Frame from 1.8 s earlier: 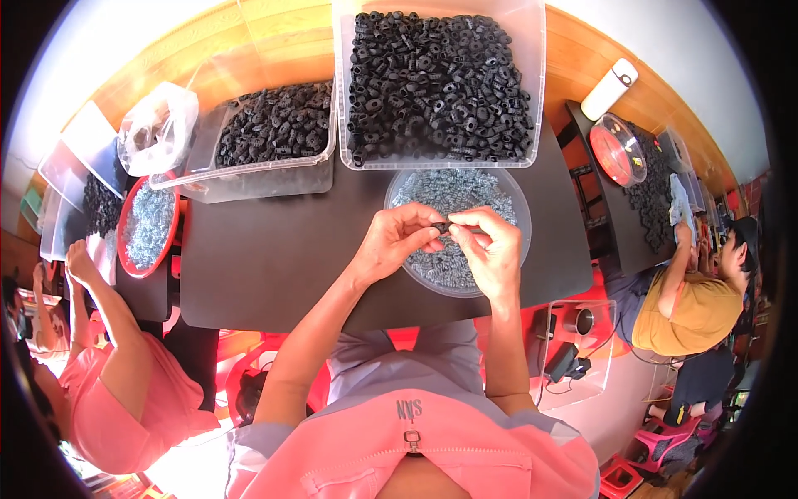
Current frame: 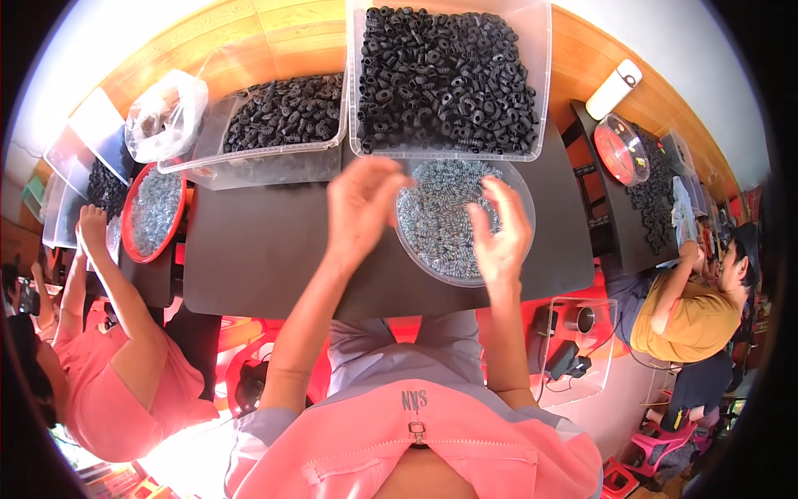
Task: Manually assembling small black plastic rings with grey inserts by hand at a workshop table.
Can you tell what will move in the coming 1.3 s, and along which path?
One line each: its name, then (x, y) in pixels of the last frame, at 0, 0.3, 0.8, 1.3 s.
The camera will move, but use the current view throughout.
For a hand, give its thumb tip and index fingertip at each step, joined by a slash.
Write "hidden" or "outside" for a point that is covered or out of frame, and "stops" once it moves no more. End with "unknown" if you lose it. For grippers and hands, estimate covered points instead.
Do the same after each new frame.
small grey insert: hidden hidden (461, 220) (474, 207)
left hand: (398, 180)/(398, 173) (272, 98)/(263, 78) (418, 149)/(415, 131) (424, 153)/(423, 141)
right hand: (473, 207)/(484, 185) (510, 210)/(513, 202) (467, 221)/(472, 216) (481, 207)/(479, 202)

